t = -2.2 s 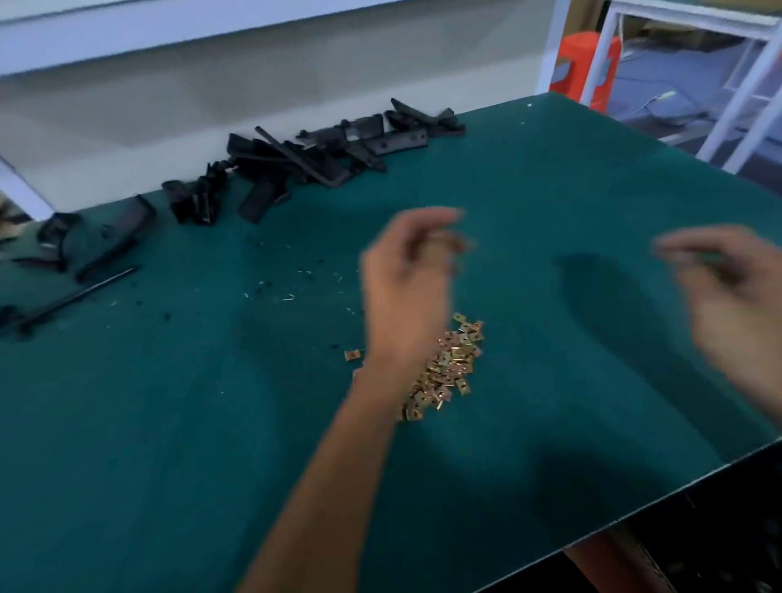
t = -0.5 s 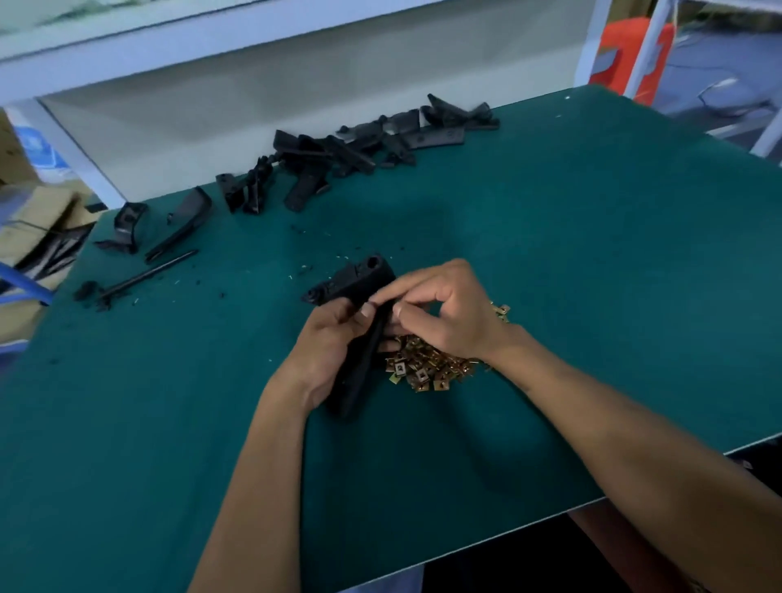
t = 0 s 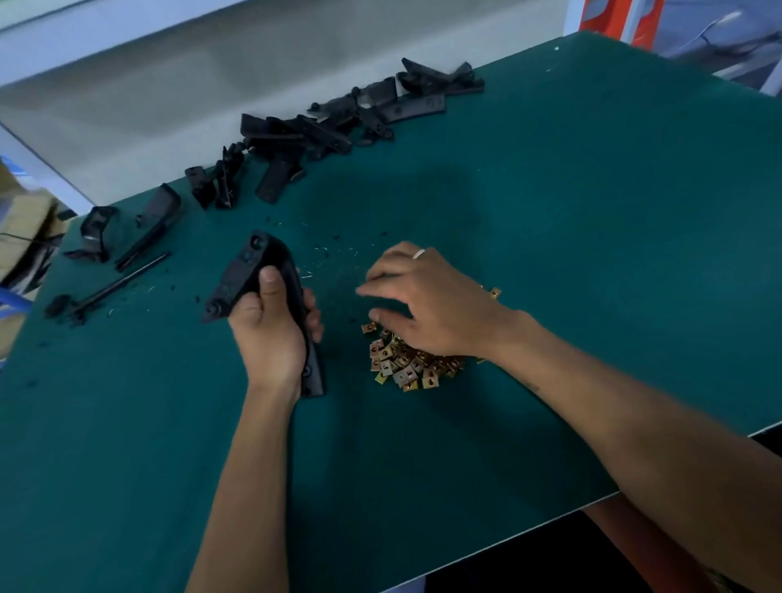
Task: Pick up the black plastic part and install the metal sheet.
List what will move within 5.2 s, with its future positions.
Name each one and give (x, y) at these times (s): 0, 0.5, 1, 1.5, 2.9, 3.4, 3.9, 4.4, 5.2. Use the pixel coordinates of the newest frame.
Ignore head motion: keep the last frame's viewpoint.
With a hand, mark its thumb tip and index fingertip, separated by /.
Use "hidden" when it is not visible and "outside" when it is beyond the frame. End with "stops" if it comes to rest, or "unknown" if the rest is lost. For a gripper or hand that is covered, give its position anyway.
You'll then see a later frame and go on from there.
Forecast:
black angled plastic bracket: (281, 287) (298, 284) (346, 289) (339, 290) (369, 295) (371, 296) (367, 294) stops
small brass metal clip: hidden hidden (376, 329) hidden (395, 264) (406, 266) (391, 255) (384, 262) (392, 260)
left hand: (269, 267)/(302, 296) (292, 266)/(314, 306) (355, 283)/(356, 327) (352, 283)/(355, 329) (389, 298)/(374, 327) (390, 298)/(376, 324) (388, 298)/(372, 330) (383, 296)/(372, 327) (389, 295)/(378, 331)
right hand: (371, 311)/(361, 290) (366, 333)/(363, 323) (394, 315)/(381, 314) (374, 315)/(380, 317) (400, 264)/(389, 255) (417, 254)/(398, 272) (380, 269)/(387, 256) (388, 262)/(382, 255) (395, 265)/(395, 258)

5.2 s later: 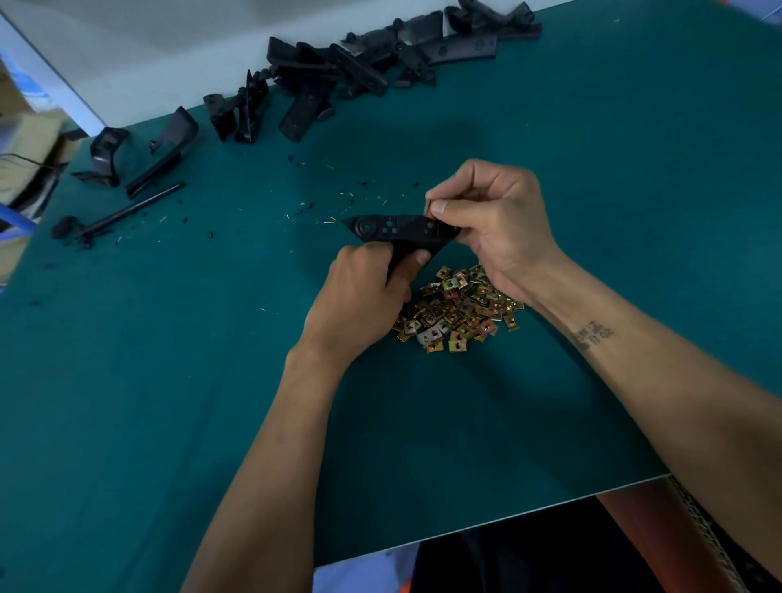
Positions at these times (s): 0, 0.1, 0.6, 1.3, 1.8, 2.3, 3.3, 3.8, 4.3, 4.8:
black angled plastic bracket: (402, 238) (403, 239) (404, 240) (397, 238) (377, 231) (358, 231) (367, 234) (375, 235) (409, 253) (407, 253)
small brass metal clip: (429, 208) (427, 210) (431, 215) (423, 226) (393, 208) (372, 208) (382, 213) (395, 217) hidden hidden
small brass metal clip: hidden hidden hidden hidden hidden hidden hidden (458, 209) (396, 220) (400, 224)
left hand: (419, 248)/(403, 286) (418, 248)/(402, 286) (418, 249)/(407, 278) (408, 249)/(395, 287) (392, 239)/(386, 273) (378, 237)/(369, 275) (383, 243)/(371, 278) (385, 241)/(366, 283) (427, 263)/(407, 281) (424, 260)/(404, 281)
right hand: (431, 214)/(434, 205) (427, 217)/(430, 210) (441, 197)/(433, 214) (431, 205)/(435, 235) (433, 226)/(402, 179) (433, 272)/(448, 271) (425, 271)/(430, 264) (465, 206)/(446, 207) (402, 213)/(395, 203) (401, 220)/(399, 213)

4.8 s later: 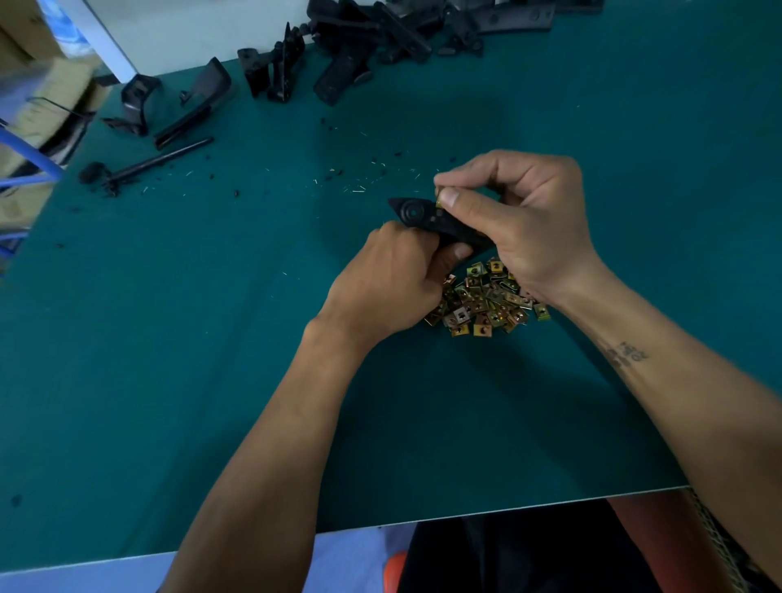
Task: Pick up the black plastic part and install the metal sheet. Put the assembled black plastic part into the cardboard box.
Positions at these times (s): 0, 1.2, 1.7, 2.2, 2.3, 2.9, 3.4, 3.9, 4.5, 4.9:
black angled plastic bracket: (442, 229) (418, 145) outside outside outside hidden hidden hidden hidden hidden
black angled plastic bracket: (514, 18) (514, 18) (514, 18) (514, 18) (514, 18) (514, 18) (514, 18) (500, 3) (446, 187) (434, 183)
small brass metal clip: hidden (374, 95) outside hidden hidden hidden hidden hidden hidden hidden
small brass metal clip: (440, 196) (354, 147) outside hidden hidden hidden hidden hidden hidden hidden
right hand: (442, 192)/(441, 184) (442, 209)/(453, 185) outside outside outside outside (466, 79)/(453, 65) (487, 51)/(492, 50) (463, 143)/(499, 178) (473, 154)/(489, 183)

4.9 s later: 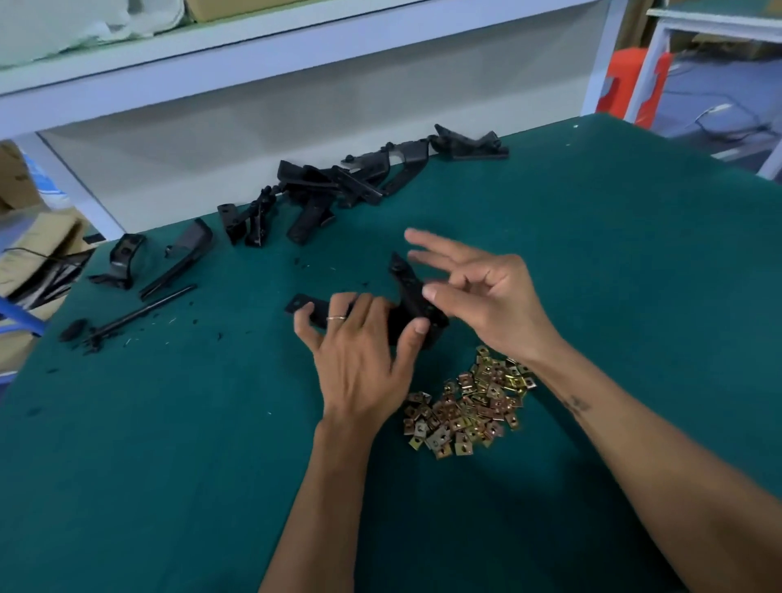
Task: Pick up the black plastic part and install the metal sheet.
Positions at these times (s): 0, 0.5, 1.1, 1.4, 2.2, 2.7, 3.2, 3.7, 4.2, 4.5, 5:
black angled plastic bracket: (401, 315) (373, 323) (400, 332) (406, 331) (401, 320) (397, 320) (395, 321) (387, 320) (397, 323) (389, 320) (389, 320)
left hand: (409, 307)/(388, 326) (398, 311)/(367, 346) (434, 328)/(392, 343) (436, 327)/(388, 353) (428, 318)/(393, 328) (428, 319)/(392, 324) (427, 322)/(384, 342) (421, 318)/(382, 338) (429, 324)/(389, 340) (420, 316)/(379, 350) (422, 320)/(393, 329)
right hand: (429, 293)/(447, 315) (490, 354)/(486, 343) (489, 343)/(469, 348) (474, 352)/(460, 354) (431, 298)/(420, 304) (427, 296)/(420, 293) (426, 299)/(418, 292) (419, 301)/(421, 298) (429, 306)/(439, 306) (419, 300)/(422, 298) (423, 299)/(431, 305)

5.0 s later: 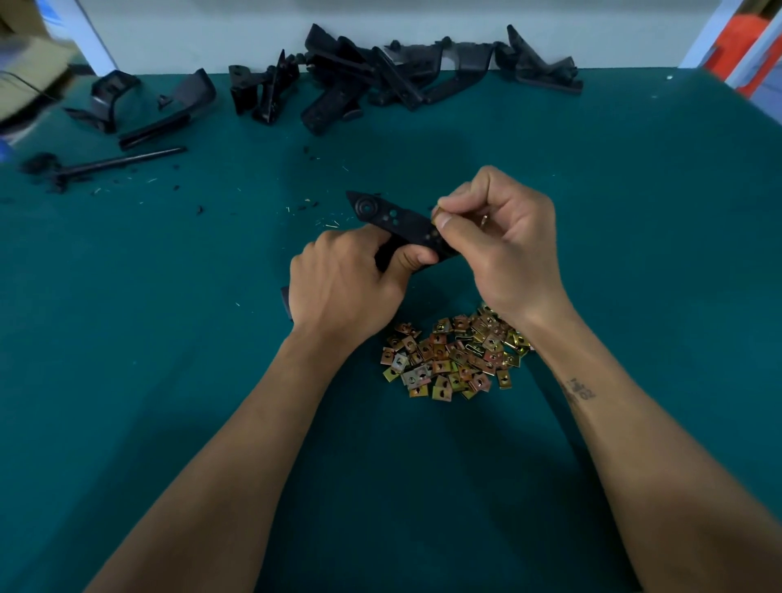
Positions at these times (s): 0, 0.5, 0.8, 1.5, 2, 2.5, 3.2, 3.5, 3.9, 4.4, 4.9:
black angled plastic bracket: (393, 235) (392, 233) (399, 242) (403, 241) (389, 228) (388, 228) (403, 237) stops
small brass metal clip: (436, 214) (431, 210) (438, 222) (448, 228) (428, 219) (424, 225) (439, 234) (445, 240) (442, 236) stops
small yellowish metal clip: hidden hidden hidden hidden hidden hidden hidden (482, 309) (471, 285) (463, 290) (463, 290)
left hand: (434, 239)/(396, 247) (430, 236)/(375, 266) (437, 244)/(388, 257) (438, 246)/(389, 259) (423, 229)/(370, 261) (423, 230)/(371, 251) (439, 239)/(381, 264) (442, 247)/(384, 267) (442, 245)/(383, 266) (439, 242)/(389, 254) (439, 241)/(389, 256)
right hand: (441, 217)/(449, 226) (436, 213)/(441, 220) (440, 221)/(448, 220) (447, 227)/(457, 223) (428, 219)/(436, 219) (454, 203)/(435, 227) (488, 318)/(477, 299) (486, 314)/(485, 303) (477, 278)/(460, 271) (478, 279)/(478, 278) (502, 313)/(510, 313)

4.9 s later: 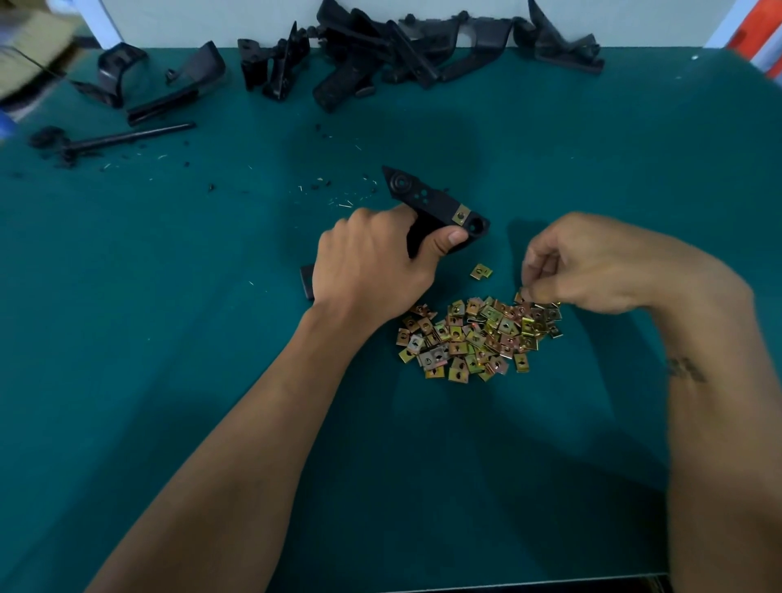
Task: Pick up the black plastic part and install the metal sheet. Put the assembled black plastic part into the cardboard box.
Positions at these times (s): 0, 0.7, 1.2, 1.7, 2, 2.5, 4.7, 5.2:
black angled plastic bracket: (426, 216) (432, 223) (444, 229) (448, 235) (444, 232) (445, 235) outside hidden
small brass metal clip: (461, 214) (468, 224) (477, 232) (482, 241) (478, 237) (480, 242) outside hidden
small brass metal clip: (523, 295) (507, 191) (468, 181) (461, 199) (453, 191) (457, 196) outside hidden
left hand: (459, 221)/(405, 237) (467, 231)/(413, 240) (477, 236)/(416, 250) (483, 243)/(424, 245) stops
right hand: (519, 297)/(528, 297) (511, 192)/(507, 184) (474, 180)/(472, 165) (465, 202)/(482, 153) (459, 195)/(470, 168) (463, 197)/(464, 183) (774, 368)/outside unknown

